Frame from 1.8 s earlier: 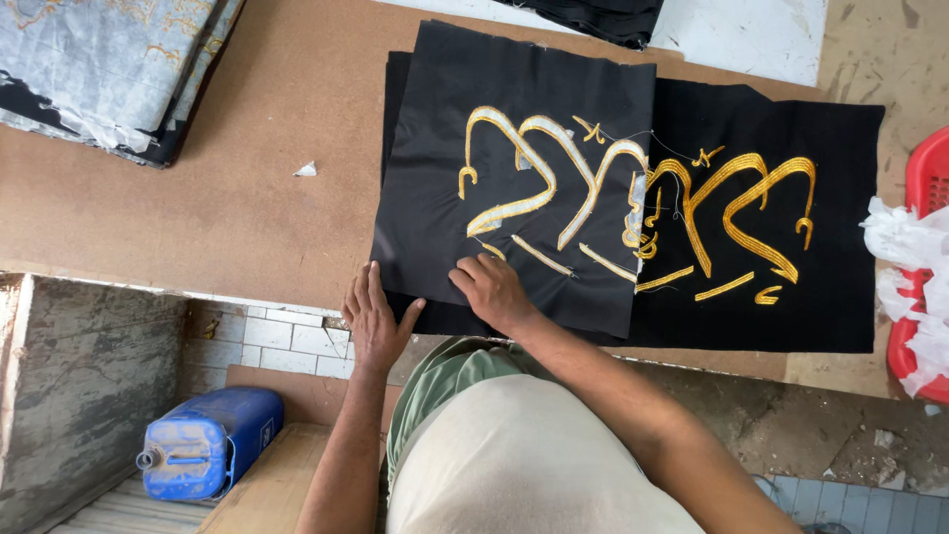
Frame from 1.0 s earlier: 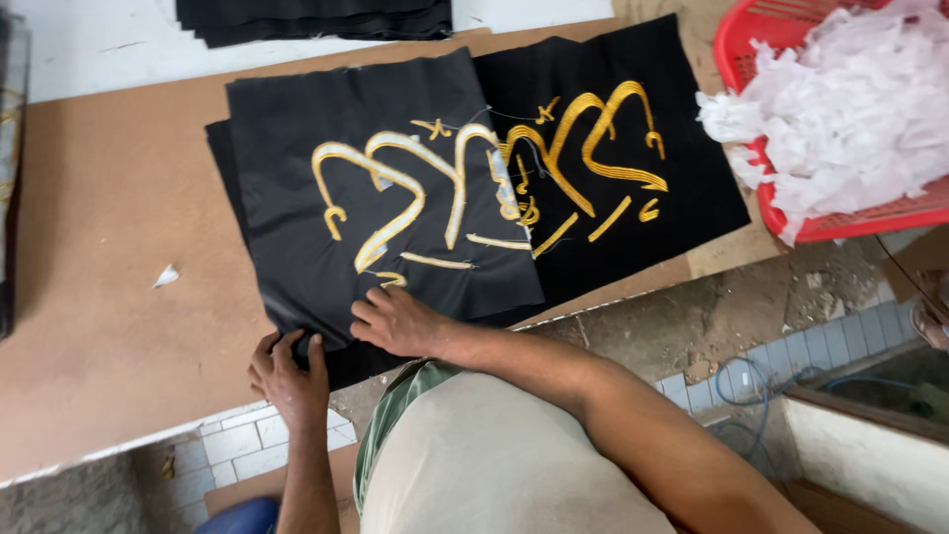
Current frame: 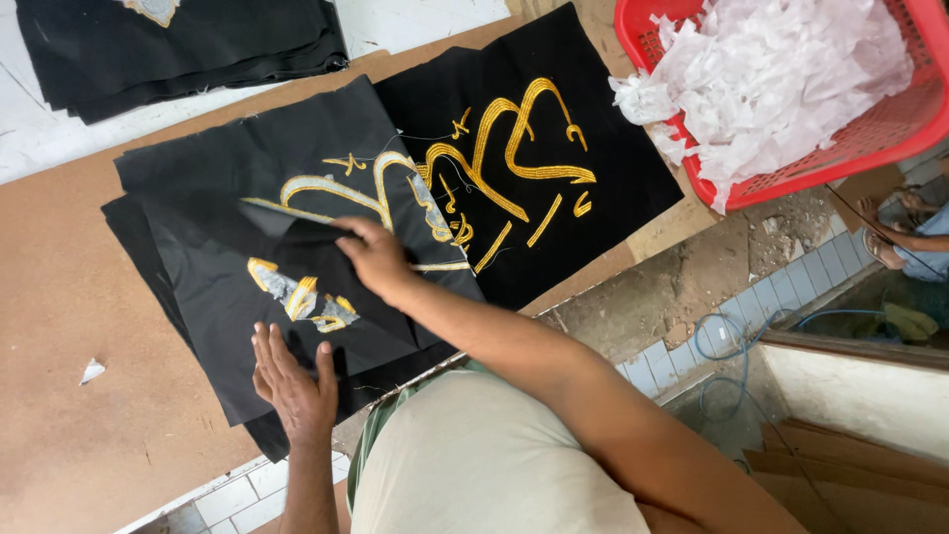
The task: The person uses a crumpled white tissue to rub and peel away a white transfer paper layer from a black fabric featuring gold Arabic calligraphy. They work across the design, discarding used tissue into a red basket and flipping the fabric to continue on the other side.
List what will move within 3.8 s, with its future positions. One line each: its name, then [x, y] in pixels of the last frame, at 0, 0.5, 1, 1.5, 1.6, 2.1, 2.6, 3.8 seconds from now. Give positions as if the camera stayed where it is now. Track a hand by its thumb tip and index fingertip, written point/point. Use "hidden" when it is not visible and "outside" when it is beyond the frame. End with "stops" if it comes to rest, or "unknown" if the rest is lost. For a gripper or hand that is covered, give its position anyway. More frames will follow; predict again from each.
black fabric stack with gold calligraphy: [400, 230] [413, 213] [418, 213] [405, 210] stops
left hand: [328, 346]/[271, 329] [322, 349]/[267, 336] [320, 351]/[260, 337] [314, 359]/[245, 340] [320, 358]/[254, 336] [339, 362]/[273, 331] [342, 363]/[278, 328] [367, 316]/[321, 272]
right hand: [327, 230]/[320, 208] [656, 171]/[676, 147] [664, 190]/[679, 183] [400, 280]/[399, 240] [353, 326]/[337, 283] [343, 232]/[347, 231] [324, 266]/[338, 265] [370, 304]/[377, 292]

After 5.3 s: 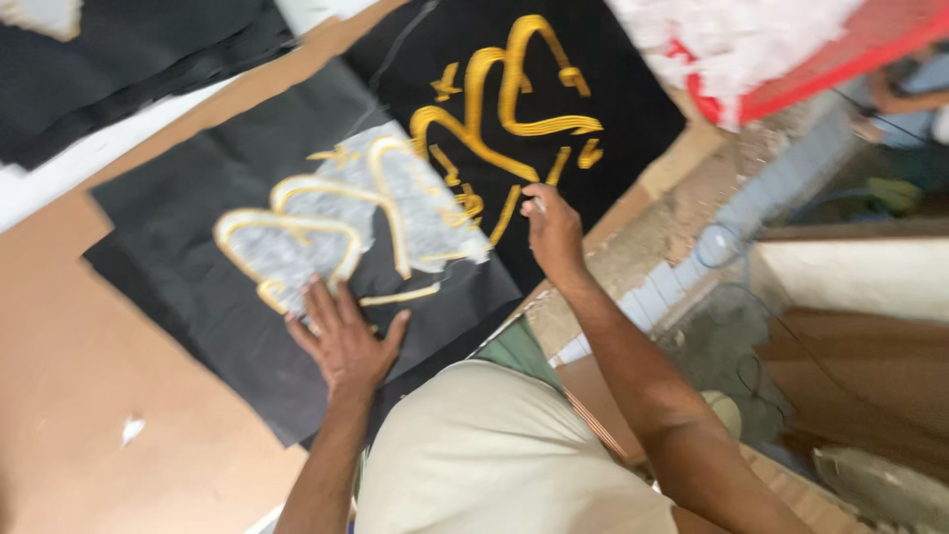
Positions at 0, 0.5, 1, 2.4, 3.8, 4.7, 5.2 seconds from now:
crumpled white paper strip: [534, 203] [465, 178] [442, 217] [511, 210] [711, 24] hidden hidden
left hand: [404, 316]/[334, 283] [419, 322]/[353, 279] unknown
right hand: [527, 202]/[524, 190] [459, 174]/[470, 181] [422, 220]/[433, 222] [503, 208]/[523, 209] [684, 37]/[721, 0] [300, 254]/[300, 251] [289, 261]/[295, 255]

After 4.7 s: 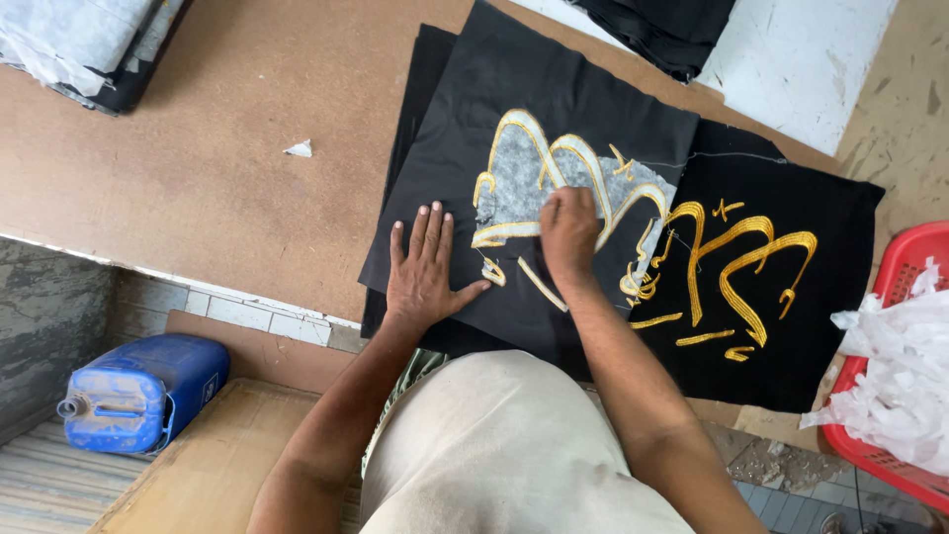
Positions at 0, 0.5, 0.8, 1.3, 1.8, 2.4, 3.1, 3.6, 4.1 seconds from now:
crumpled white paper wad: hidden hidden hidden [550, 194] [631, 185] [512, 161] [677, 133] [591, 206] [593, 215]
left hand: [490, 286]/[444, 215] [489, 286]/[447, 218] [492, 277]/[449, 217] [494, 255]/[457, 193] [501, 233]/[462, 160] [499, 235]/[462, 163] [501, 233]/[461, 160] [566, 232]/[542, 159] [560, 252]/[544, 175]
right hand: [547, 199]/[551, 198] [527, 191]/[535, 192] [523, 200]/[549, 199] [546, 196]/[556, 201] [618, 176]/[623, 174] [521, 160]/[518, 154] [684, 103]/[687, 117] [569, 212]/[583, 181] [584, 222]/[591, 208]

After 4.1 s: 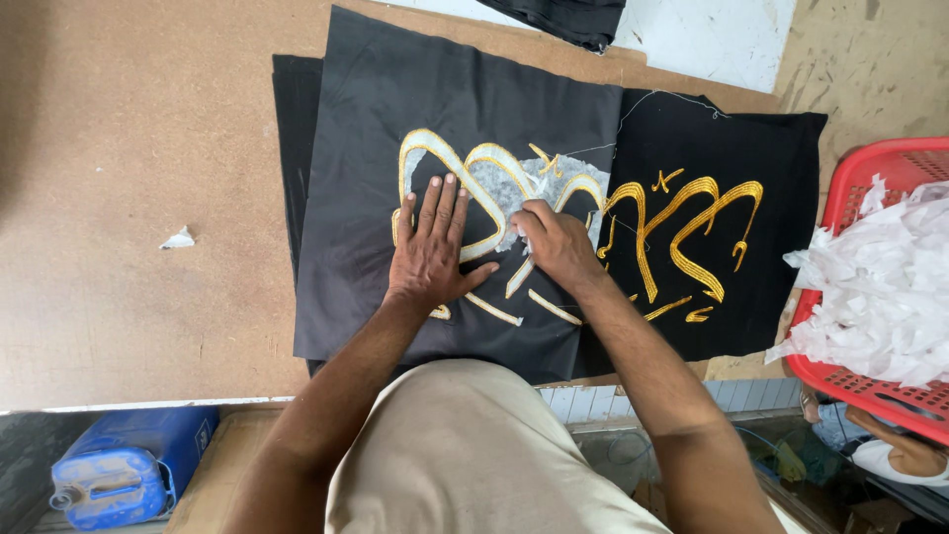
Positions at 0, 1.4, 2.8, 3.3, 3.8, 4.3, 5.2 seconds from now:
crumpled white paper wad: [522, 225] [511, 198] [662, 148] [558, 180] [643, 156] [632, 132] [600, 108]
right hand: [514, 233]/[517, 220] [521, 211]/[499, 194] [654, 147]/[660, 149] [545, 187]/[571, 163] [626, 166]/[634, 156] [631, 123]/[635, 119] [591, 113]/[605, 101]

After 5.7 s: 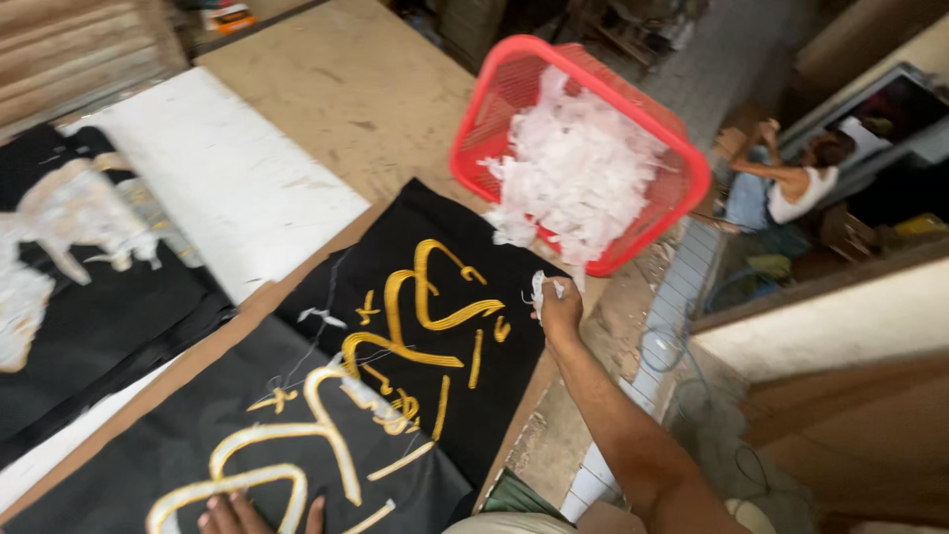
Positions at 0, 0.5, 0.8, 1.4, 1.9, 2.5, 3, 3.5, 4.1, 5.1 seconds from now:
black fabric stack with gold calligraphy: [348, 398] [348, 398] [348, 398] [348, 398] [348, 398] [348, 398] [348, 398] [360, 406] [349, 416] [384, 395]
left hand: [315, 494]/[229, 483] [298, 498]/[220, 500] [335, 508]/[265, 533] [336, 516]/outside [338, 517]/outside [334, 517]/outside outside outside outside outside
right hand: [543, 277]/[541, 276] [568, 174]/[621, 136] [397, 338]/[386, 296] [334, 308]/[346, 306] [347, 391]/[349, 385] [504, 260]/[505, 245] outside outside outside [539, 283]/[558, 269]

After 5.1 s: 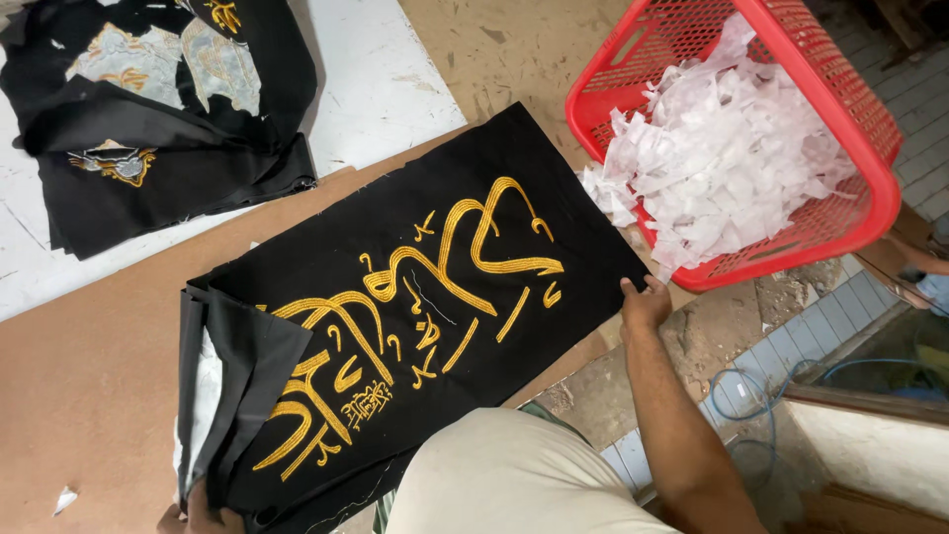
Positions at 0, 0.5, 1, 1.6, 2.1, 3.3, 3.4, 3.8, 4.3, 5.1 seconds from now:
black fabric stack with gold calligraphy: [423, 311] [402, 316] [407, 310] [393, 321] [298, 378] [303, 379] [305, 378] [272, 398] [239, 355] [372, 328]
left hand: [226, 489]/[198, 455] [228, 490]/[168, 453] [221, 453]/[187, 425] [215, 420]/[170, 404] [245, 489]/[198, 436] [233, 498]/[223, 506] [233, 498]/[216, 501] [228, 448]/[168, 413] outside [448, 416]/[426, 384]
right hand: [619, 267]/[649, 260] [599, 274]/[614, 274] [572, 267]/[596, 241] [512, 287]/[511, 251] [263, 432]/[210, 405] [256, 499]/[253, 459] [332, 404]/[347, 371] [368, 377]/[366, 357] [314, 319]/[309, 309] [467, 335]/[472, 315]

